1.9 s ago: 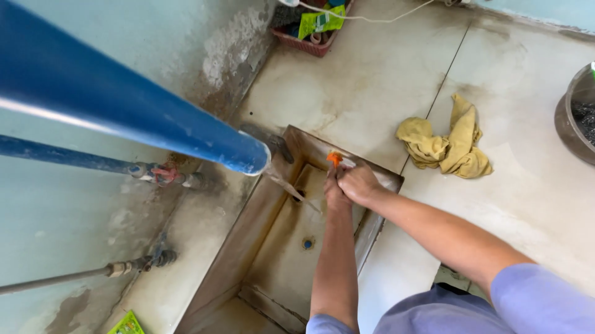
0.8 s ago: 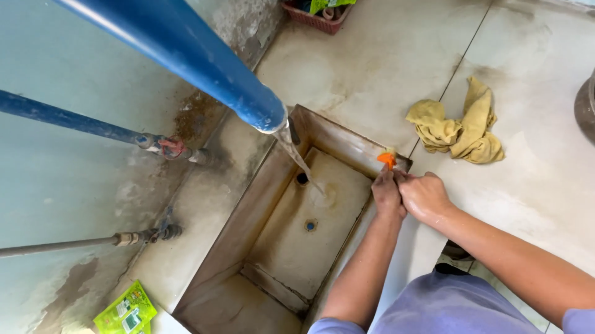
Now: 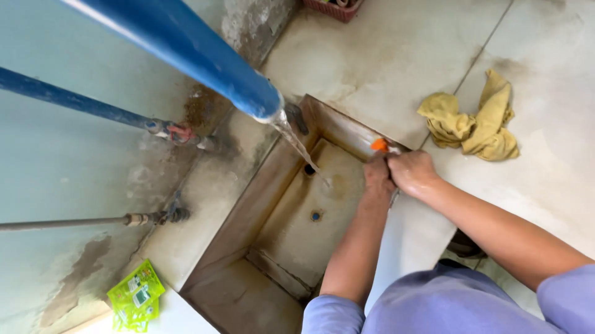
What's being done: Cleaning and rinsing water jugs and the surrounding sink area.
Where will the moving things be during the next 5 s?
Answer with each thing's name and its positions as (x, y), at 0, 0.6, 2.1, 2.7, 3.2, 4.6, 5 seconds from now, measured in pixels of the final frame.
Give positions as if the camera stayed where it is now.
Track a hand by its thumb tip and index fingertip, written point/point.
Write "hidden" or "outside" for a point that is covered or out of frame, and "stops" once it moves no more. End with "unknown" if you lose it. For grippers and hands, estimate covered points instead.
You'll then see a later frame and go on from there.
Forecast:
orange scrub brush: (380, 146) (387, 172) outside outside outside outside outside
left hand: (379, 149)/(386, 148) (381, 176)/(393, 171) outside/(226, 327) outside/(201, 321) outside/(188, 330) outside outside
right hand: (392, 164)/(391, 165) (403, 197)/(407, 198) outside outside outside outside outside

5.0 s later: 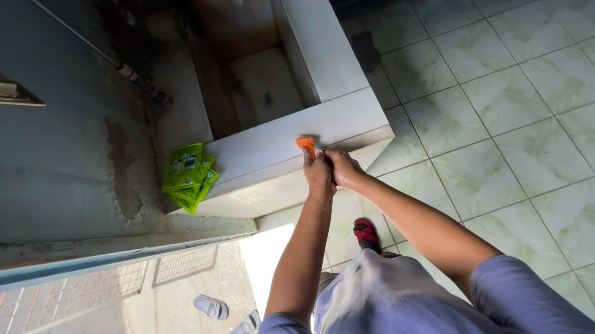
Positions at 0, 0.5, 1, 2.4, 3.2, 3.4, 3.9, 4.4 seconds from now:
orange scrub brush: (306, 144) (255, 188) (210, 195) (301, 144) (245, 217) (238, 224) (294, 185) (352, 100)
left hand: (319, 151)/(306, 146) (275, 188)/(269, 179) (233, 199)/(229, 189) (316, 153)/(316, 146) (261, 212)/(264, 206) (258, 217)/(261, 211) (308, 188)/(306, 183) (357, 110)/(356, 110)
right hand: (322, 154)/(318, 165) (270, 196)/(272, 200) (237, 203)/(228, 207) (312, 158)/(308, 158) (252, 226)/(255, 227) (246, 234)/(250, 233) (300, 197)/(300, 200) (356, 110)/(356, 119)

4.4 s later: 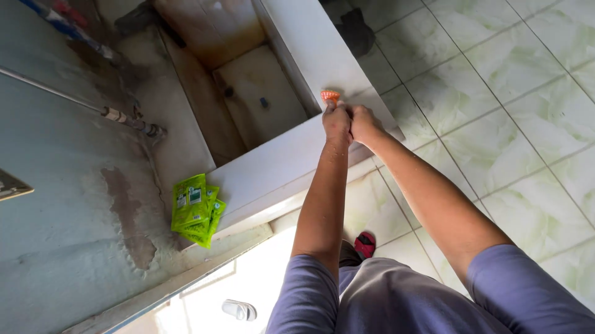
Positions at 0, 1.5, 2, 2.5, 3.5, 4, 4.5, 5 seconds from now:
orange scrub brush: (331, 97) outside outside outside stops
left hand: (341, 101)/(340, 98) outside outside outside outside outside outside outside
right hand: (339, 106)/(341, 114) outside outside outside outside outside outside outside

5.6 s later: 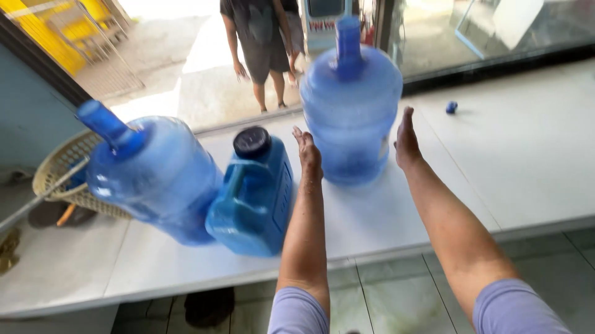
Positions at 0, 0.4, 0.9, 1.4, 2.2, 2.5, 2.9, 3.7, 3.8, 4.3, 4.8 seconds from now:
large blue water jug with white label: (351, 113) (339, 151) outside outside outside outside outside outside outside outside outside
grey basin holding knife, toothbrush and scourer: (59, 214) (59, 214) (59, 214) (59, 214) (59, 214) (59, 214) (59, 214) (59, 214) (59, 214) (132, 196) (68, 221)
left hand: (305, 130)/(296, 125) (311, 152)/(300, 137) outside/(152, 328) outside outside outside outside outside outside outside outside
right hand: (410, 108)/(407, 105) (417, 133)/(403, 123) (299, 298)/(289, 263) outside outside outside outside outside (37, 251)/(36, 238) (79, 220)/(88, 215) (9, 263)/outside

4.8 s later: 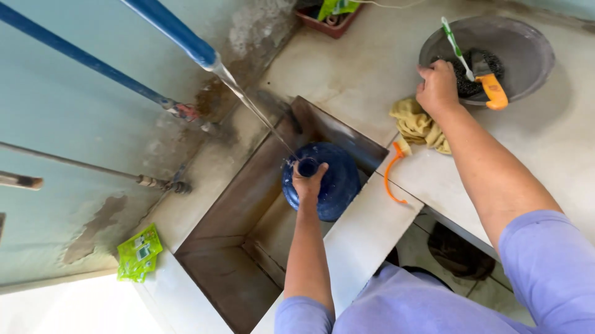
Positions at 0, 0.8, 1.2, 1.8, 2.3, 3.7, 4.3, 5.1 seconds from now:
large blue water jug with white label: (324, 180) (324, 186) (321, 193) (325, 173) (333, 159) (333, 159) (336, 177) (318, 191)
grey basin holding knife, toothbrush and scourer: (487, 61) (383, 73) (392, 73) (394, 89) stops
long metal-handled bottle brush: hidden hidden hidden hidden outside (467, 227) (372, 208) (459, 158)
left hand: (326, 165)/(310, 161) (330, 156)/(313, 152) (333, 161)/(316, 156) (347, 147)/(329, 139) (417, 162)/(401, 141) outside (342, 158)/(339, 148) (329, 167)/(314, 157)
right hand: (422, 84)/(418, 68) (388, 93)/(385, 87) (390, 100)/(385, 95) (472, 108)/(471, 97) (490, 186)/(497, 171) (501, 330)/(481, 299) (417, 287)/(407, 265) (527, 243)/(519, 211)

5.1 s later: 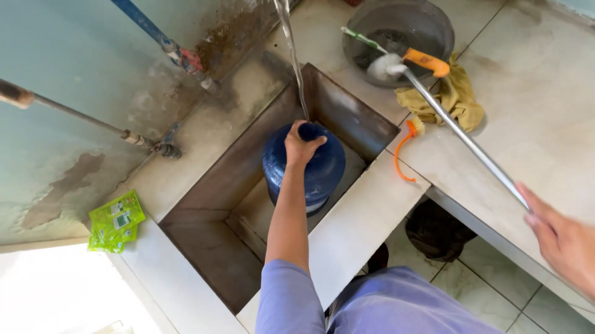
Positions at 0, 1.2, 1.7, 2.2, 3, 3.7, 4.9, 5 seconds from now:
large blue water jug with white label: (305, 167) (298, 169) (271, 203) (267, 202) (252, 217) (278, 209) (265, 197) (252, 206)
long metal-handled bottle brush: (460, 135) hidden hidden (433, 189) (340, 207) (330, 197) (437, 160) (448, 156)
left hand: (324, 137)/(310, 125) (345, 159)/(340, 138) (321, 183)/(316, 172) (326, 177)/(315, 165) (306, 197)/(296, 186) (315, 206)/(309, 194) (370, 190)/(368, 186) (367, 214)/(367, 213)

